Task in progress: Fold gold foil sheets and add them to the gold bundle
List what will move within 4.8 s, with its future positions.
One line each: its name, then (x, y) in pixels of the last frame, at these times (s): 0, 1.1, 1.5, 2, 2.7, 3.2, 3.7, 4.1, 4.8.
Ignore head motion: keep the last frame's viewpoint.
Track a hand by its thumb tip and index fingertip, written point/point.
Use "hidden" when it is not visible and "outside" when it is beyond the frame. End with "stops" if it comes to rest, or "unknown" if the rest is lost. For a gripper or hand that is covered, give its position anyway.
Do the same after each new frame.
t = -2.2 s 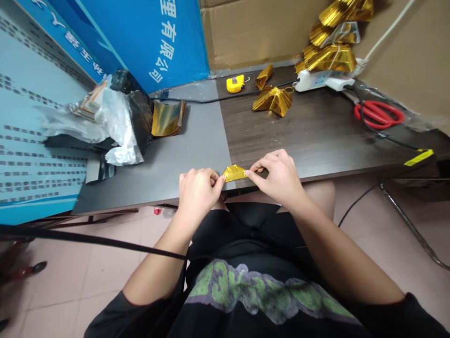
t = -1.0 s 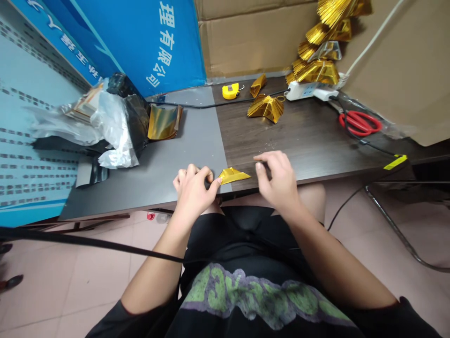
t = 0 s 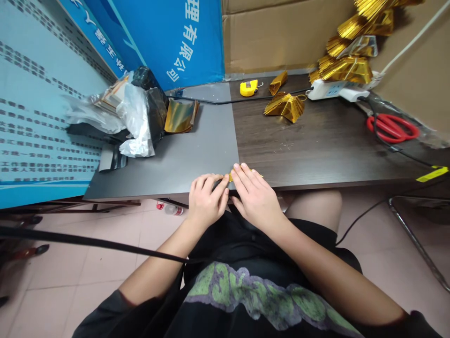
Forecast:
folded gold foil piece: (231, 177) (245, 178) (257, 118) (257, 126) hidden hidden (236, 120) (238, 118) hidden
banded bundle of folded gold foil: (285, 107) (285, 107) (285, 107) (271, 107) (252, 110) (251, 106) (259, 99) (250, 101) (250, 107)
left hand: (225, 190)/(229, 176) (230, 179)/(234, 177) (262, 120)/(254, 126) (250, 125)/(252, 128) (253, 129)/(252, 128) (249, 122)/(252, 124) (243, 110)/(241, 110) (247, 108)/(244, 109) (246, 113)/(242, 116)
right hand: (234, 193)/(231, 171) (266, 179)/(255, 173) (275, 123)/(270, 107) (275, 114)/(273, 90) (255, 116)/(254, 108) (254, 109)/(262, 100) (258, 99)/(270, 93) (251, 106)/(260, 94) (250, 112)/(251, 99)

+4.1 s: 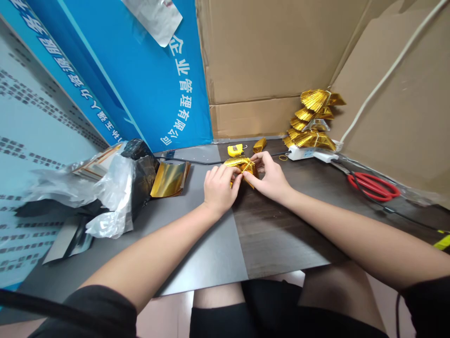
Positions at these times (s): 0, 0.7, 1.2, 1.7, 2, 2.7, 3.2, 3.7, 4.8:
folded gold foil piece: (232, 183) hidden hidden (227, 182) (229, 183) (230, 187) (231, 189) (232, 186) (257, 206)
banded bundle of folded gold foil: (242, 167) (243, 172) (238, 167) (241, 166) (241, 171) (244, 172) (250, 164) (246, 164) (256, 156)
left hand: (241, 174)/(237, 174) (239, 177)/(236, 179) (236, 175)/(235, 178) (236, 174)/(233, 164) (236, 174)/(237, 169) (237, 179)/(244, 168) (233, 182)/(224, 182) (235, 198)/(224, 195) (247, 199)/(255, 196)
right hand: (244, 173)/(251, 163) (244, 178)/(243, 166) (245, 175)/(247, 175) (245, 174)/(236, 171) (246, 174)/(237, 157) (247, 173)/(236, 160) (254, 166)/(248, 150) (249, 168)/(244, 146) (261, 157)/(258, 134)

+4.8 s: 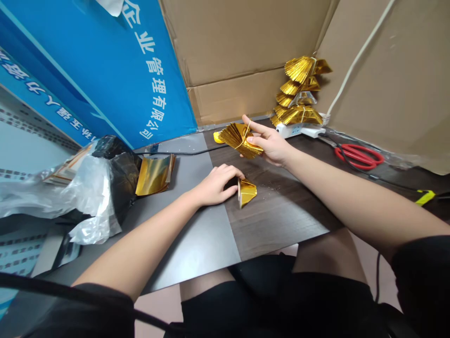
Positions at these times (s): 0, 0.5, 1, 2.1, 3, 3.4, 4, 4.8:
folded gold foil piece: (247, 192) (246, 183) (244, 182) (244, 179) (240, 178) (241, 177) (239, 177) (237, 177)
banded bundle of folded gold foil: (240, 140) (243, 155) (243, 160) (244, 152) (240, 161) (242, 157) (244, 163) (242, 162)
left hand: (236, 185)/(244, 182) (234, 182)/(234, 183) (231, 180)/(231, 183) (232, 178)/(229, 179) (231, 176)/(223, 180) (231, 176)/(222, 182) (230, 177)/(220, 178) (229, 177)/(218, 175)
right hand: (245, 140)/(241, 116) (245, 154)/(232, 135) (246, 157)/(230, 153) (248, 151)/(231, 145) (244, 159)/(227, 153) (245, 156)/(229, 151) (247, 157)/(232, 155) (244, 159)/(229, 153)

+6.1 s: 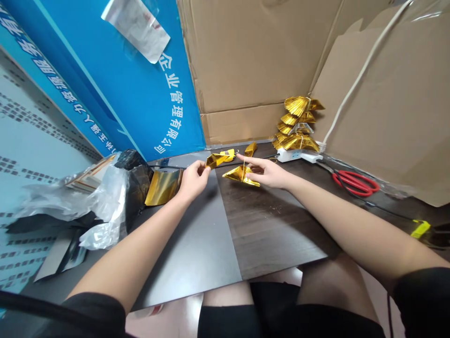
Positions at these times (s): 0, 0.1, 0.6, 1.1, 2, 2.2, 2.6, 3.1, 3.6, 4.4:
folded gold foil piece: (219, 159) (221, 158) (220, 174) (222, 179) hidden hidden hidden hidden hidden hidden
left hand: (210, 169)/(210, 172) (211, 165)/(211, 170) (220, 179)/(216, 184) (224, 180)/(222, 184) (228, 183)/(225, 185) (230, 185)/(226, 187) (230, 184)/(226, 185) (231, 185)/(227, 186) (231, 186)/(229, 190) (233, 187)/(229, 190)
right hand: (245, 176)/(235, 157) (245, 176)/(234, 160) (247, 175)/(235, 159) (245, 178)/(231, 163) (242, 183)/(229, 167) (240, 185)/(228, 168) (240, 183)/(229, 165) (236, 185)/(228, 166) (234, 190)/(228, 166) (241, 187)/(225, 173)

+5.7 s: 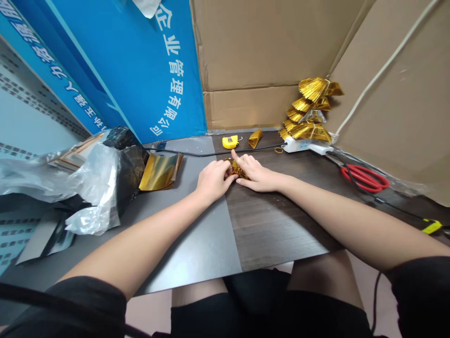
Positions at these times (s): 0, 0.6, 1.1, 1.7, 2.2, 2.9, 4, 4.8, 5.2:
left hand: (235, 175)/(228, 176) (236, 177)/(228, 178) (232, 176)/(227, 177) (235, 175)/(230, 169) (236, 173)/(230, 156) (237, 174)/(232, 162) (242, 176)/(230, 155) stops
right hand: (237, 179)/(229, 150) (237, 176)/(226, 151) (239, 175)/(229, 150) (239, 175)/(228, 150) (240, 176)/(226, 166) (240, 176)/(236, 157) stops

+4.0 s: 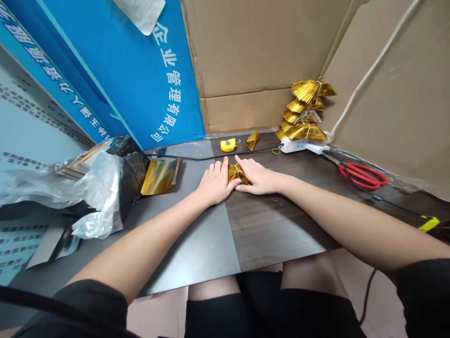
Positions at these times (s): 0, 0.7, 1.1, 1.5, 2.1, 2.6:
left hand: (239, 178)/(227, 158) (236, 178)/(229, 164) (239, 180)/(229, 161) (238, 178)/(234, 173) (232, 171)/(228, 175) (225, 168)/(223, 172)
right hand: (234, 189)/(231, 157) (237, 180)/(231, 158) (237, 181)/(231, 160) unknown

